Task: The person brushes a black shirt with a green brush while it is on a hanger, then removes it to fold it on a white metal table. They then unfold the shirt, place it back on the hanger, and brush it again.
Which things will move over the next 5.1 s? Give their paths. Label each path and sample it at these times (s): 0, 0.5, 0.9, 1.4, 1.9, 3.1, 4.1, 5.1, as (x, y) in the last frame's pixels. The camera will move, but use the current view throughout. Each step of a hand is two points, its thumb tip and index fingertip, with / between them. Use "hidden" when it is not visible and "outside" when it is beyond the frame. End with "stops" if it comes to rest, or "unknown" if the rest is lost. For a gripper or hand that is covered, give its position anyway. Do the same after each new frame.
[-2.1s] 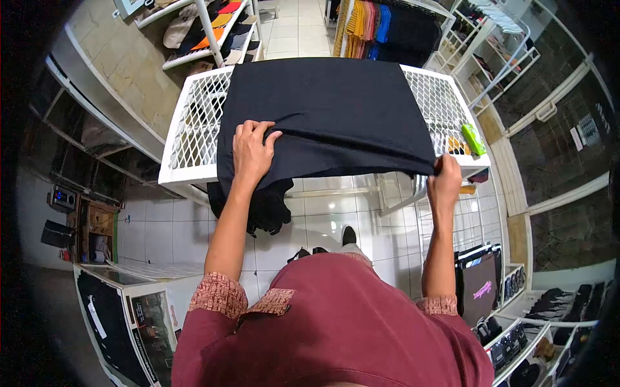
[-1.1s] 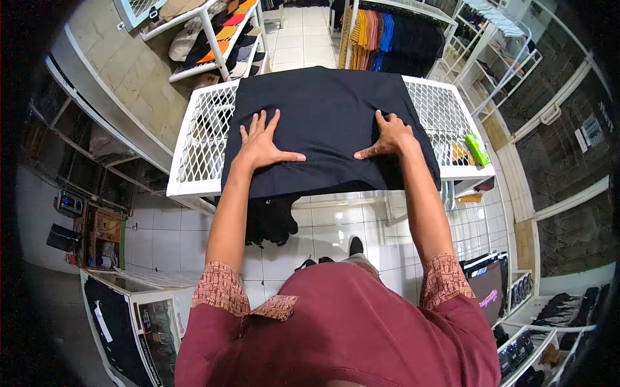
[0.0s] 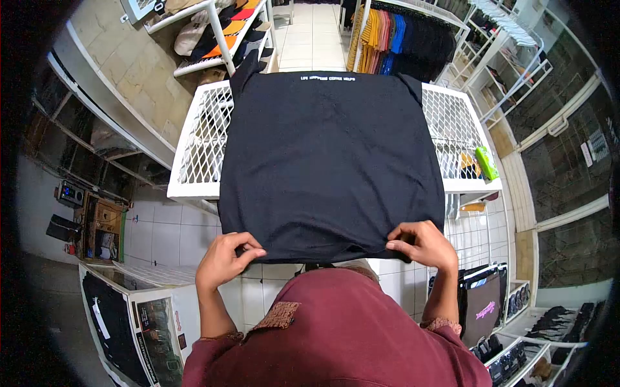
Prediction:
black T-shirt with white lettering: (329, 160) (328, 138) (328, 140) (329, 137) (325, 158) (312, 134) (305, 103) (197, 167)
white hanger with red logo: hidden hidden hidden hidden hidden hidden (297, 27) (189, 71)
left hand: (262, 246)/(254, 243) (295, 172)/(278, 154) (294, 183)/(277, 121) (259, 196)/(259, 188) (266, 239)/(261, 232) (295, 177)/(272, 140) (288, 38)/(276, 33) (183, 90)/(175, 92)
right hand: (388, 243)/(395, 236) (360, 167)/(380, 159) (359, 170)/(388, 129) (392, 196)/(393, 181) (395, 219)/(399, 215) (329, 83)/(336, 83) (302, 4)/(308, 2) (170, 97)/(176, 64)

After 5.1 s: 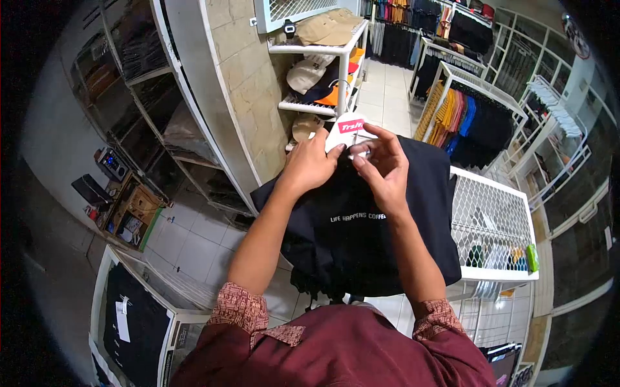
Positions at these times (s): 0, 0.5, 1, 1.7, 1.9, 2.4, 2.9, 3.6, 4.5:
black T-shirt with white lettering: (349, 232) (360, 237) (365, 238) (363, 250) (380, 267) (467, 338) (509, 321) (491, 345) outside
white hanger with red logo: (350, 129) (370, 134) (368, 136) (374, 140) (386, 150) (491, 270) (523, 285) (491, 320) outside
green brush: (532, 257) (532, 257) (532, 257) (532, 257) (532, 257) (532, 257) (532, 257) (514, 302) (463, 349)
left hand: (339, 146)/(324, 142) (360, 153)/(344, 142) (357, 156)/(345, 144) (357, 161)/(342, 145) (379, 169)/(355, 152) (492, 295)/(462, 285) (523, 294)/(523, 275) (498, 314)/(488, 317) outside
right hand: (355, 158)/(365, 126) (386, 177)/(383, 186) (406, 179)/(398, 187) (437, 180)/(435, 170) (438, 180)/(435, 170) (494, 286)/(512, 274) (534, 277)/(540, 262) (504, 307)/(530, 286) (452, 350)/(480, 329)

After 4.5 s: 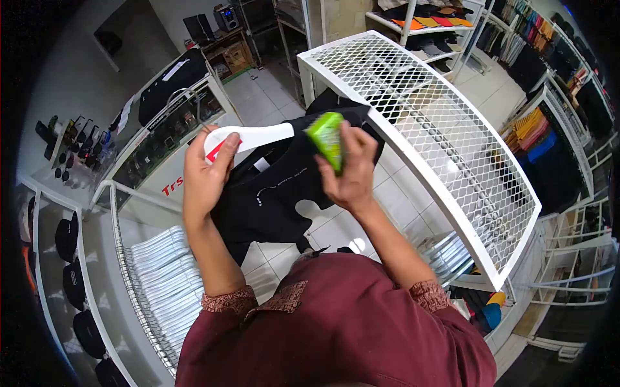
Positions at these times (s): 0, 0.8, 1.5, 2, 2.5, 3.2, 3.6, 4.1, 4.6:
black T-shirt with white lettering: (276, 193) (249, 194) (300, 175) (297, 184) (306, 186) (312, 230) (280, 212) (257, 198) (271, 200)
white hanger with red logo: (232, 141) (216, 164) (269, 171) (271, 175) (283, 176) (270, 155) (239, 151) (234, 152) (240, 164)
green brush: (327, 138) (308, 128) (366, 133) (346, 139) (353, 146) (305, 188) (288, 135) (268, 164) (312, 130)
left hand: (236, 135)/(233, 143) (229, 163)/(222, 158) (255, 176)/(281, 157) (260, 179)/(284, 161) (267, 178)/(293, 166) (282, 149)/(260, 139) (234, 148)/(239, 153) (230, 147)/(237, 151) (251, 168)/(245, 161)
right hand: (325, 153)/(352, 120) (304, 141)/(321, 110) (358, 136)/(372, 118) (352, 146)/(361, 126) (353, 158)/(355, 136) (293, 212)/(302, 174) (286, 147)/(303, 115) (270, 174)/(285, 134) (304, 145)/(323, 113)

